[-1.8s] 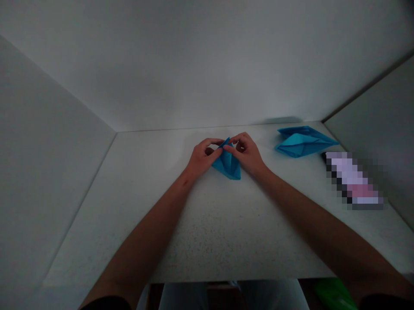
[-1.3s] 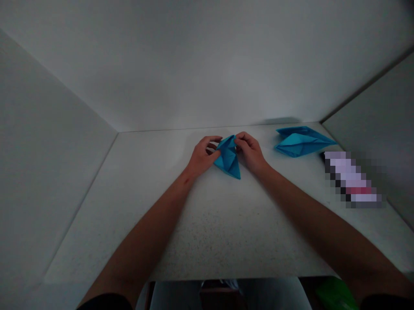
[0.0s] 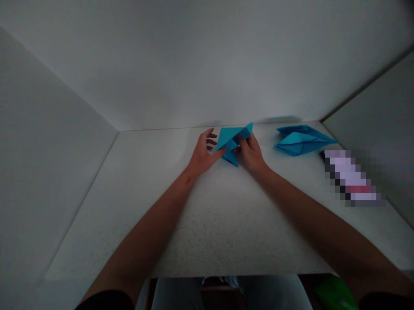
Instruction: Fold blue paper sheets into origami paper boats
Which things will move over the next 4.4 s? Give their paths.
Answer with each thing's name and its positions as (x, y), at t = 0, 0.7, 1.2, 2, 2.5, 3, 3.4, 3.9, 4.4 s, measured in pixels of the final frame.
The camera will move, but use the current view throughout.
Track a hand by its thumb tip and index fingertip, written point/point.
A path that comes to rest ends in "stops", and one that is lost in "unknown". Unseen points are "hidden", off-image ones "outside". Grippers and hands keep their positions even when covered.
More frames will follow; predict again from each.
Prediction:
blue origami paper: (232, 141) (228, 147) (224, 151) (217, 152) (221, 139) (227, 128) (215, 123) (200, 129) (194, 141)
left hand: (224, 148)/(216, 130) (210, 137)/(207, 128) (218, 139)/(216, 135) (196, 128)/(198, 136) (180, 129)/(186, 134) (203, 129)/(201, 137) (183, 120)/(180, 131) (177, 121)/(176, 133) (159, 130)/(157, 138)
right hand: (238, 134)/(234, 133) (236, 137)/(238, 138) (230, 139)/(227, 138) (221, 153)/(221, 147) (237, 136)/(234, 130) (246, 129)/(243, 122) (242, 129)/(238, 126) (223, 150)/(223, 148) (224, 149)/(219, 139)

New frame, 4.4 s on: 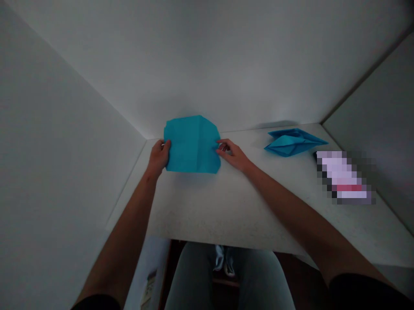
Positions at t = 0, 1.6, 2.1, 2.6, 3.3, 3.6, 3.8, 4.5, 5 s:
blue origami paper: (192, 146) (150, 172) (150, 176) stops
blue origami paper: (292, 146) (292, 146) (290, 145) (217, 129) (224, 152) (223, 157) (225, 158) (225, 160) (230, 163)
left hand: (170, 138)/(169, 144) (165, 169)/(155, 165) (275, 143)/(268, 140) (220, 138)/(213, 140) (215, 150)/(212, 154) (222, 148)/(218, 146) (221, 146)/(219, 148) (219, 149)/(213, 149) (222, 151)/(217, 150)
right hand: (216, 151)/(215, 144) (220, 144)/(220, 149) (218, 145)/(217, 148) (227, 137)/(220, 141) (217, 154)/(220, 134) unknown

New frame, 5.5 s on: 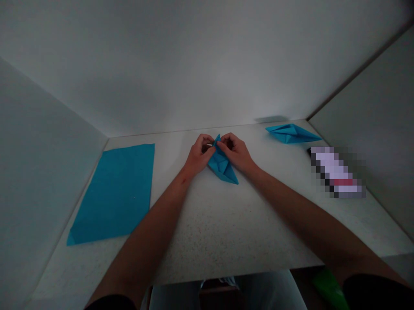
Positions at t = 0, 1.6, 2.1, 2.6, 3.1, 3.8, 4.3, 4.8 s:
blue origami paper: (223, 164) (223, 136) (228, 134) (224, 136) (219, 139) (216, 149) (211, 147) (206, 140)
left hand: (214, 149)/(212, 142) (213, 141)/(207, 132) (214, 145)/(209, 132) (204, 139)/(203, 133) (202, 135)/(200, 142) (210, 142)/(206, 135) (194, 132)/(195, 135) (169, 134)/(176, 134)

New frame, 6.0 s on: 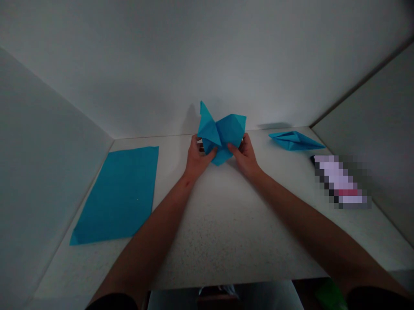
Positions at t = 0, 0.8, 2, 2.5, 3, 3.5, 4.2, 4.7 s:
blue origami paper: (221, 134) (218, 152) (227, 122) (218, 137) (219, 135) (190, 161) (118, 186) (124, 193)
left hand: (217, 148)/(205, 137) (212, 148)/(207, 142) (188, 134)/(188, 139) (180, 134)/(180, 140) (169, 137)/(172, 143) (143, 202)/(140, 202) (83, 209)/(64, 206) (138, 202)/(119, 189)
right hand: (228, 144)/(232, 137) (224, 149)/(228, 140) (234, 140)/(233, 138) (230, 148)/(228, 134) (238, 141)/(233, 137) (225, 153)/(222, 143) (225, 163)/(224, 153) (226, 161)/(223, 155)

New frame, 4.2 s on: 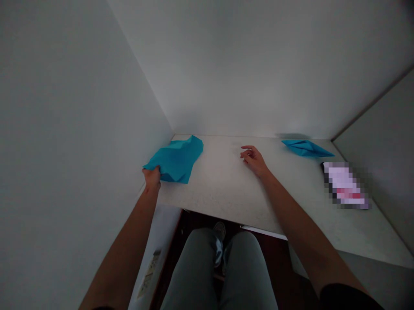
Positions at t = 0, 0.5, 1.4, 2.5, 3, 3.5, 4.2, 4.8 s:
blue origami paper: (307, 149) (307, 149) (307, 149) (235, 162) (241, 168) (243, 164) (241, 162) (247, 155)
left hand: (161, 164)/(154, 161) (185, 168)/(177, 159) (284, 150)/(287, 145) (237, 155)/(237, 151) (239, 157)/(241, 153) (242, 152)/(243, 151) (241, 149)/(241, 148) (243, 154)/(240, 143)
right hand: (240, 154)/(241, 149) (241, 153)/(241, 150) (246, 143)/(247, 147) (248, 146)/(247, 147) (242, 156)/(242, 151) (246, 153)/(245, 148) (239, 155)/(244, 154) (253, 145)/(257, 149)

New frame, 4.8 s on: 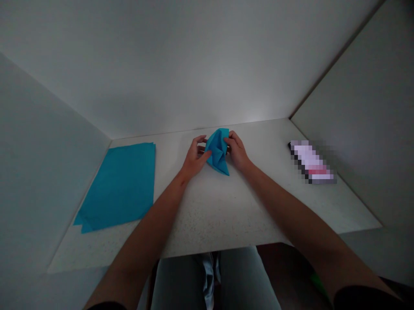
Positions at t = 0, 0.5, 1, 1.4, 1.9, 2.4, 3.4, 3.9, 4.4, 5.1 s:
blue origami paper: (218, 151) (214, 147) (218, 142) (214, 144) (217, 155) (210, 162) (205, 150) (200, 147) (206, 147) (209, 140)
left hand: (212, 150)/(206, 137) (204, 143)/(202, 136) (212, 150)/(208, 134) (201, 141)/(200, 137) (210, 149)/(211, 144) (210, 146)/(208, 146) (175, 134)/(177, 139) (174, 134)/(176, 138) (195, 138)/(183, 136) (192, 135)/(192, 139)
right hand: (222, 137)/(227, 141) (211, 148)/(215, 145) (220, 137)/(218, 144) (221, 138)/(226, 147) (225, 141)/(234, 149) (214, 159)/(219, 161) (225, 135)/(230, 142) (217, 143)/(224, 136) (216, 142)/(215, 142) (227, 132)/(224, 132)

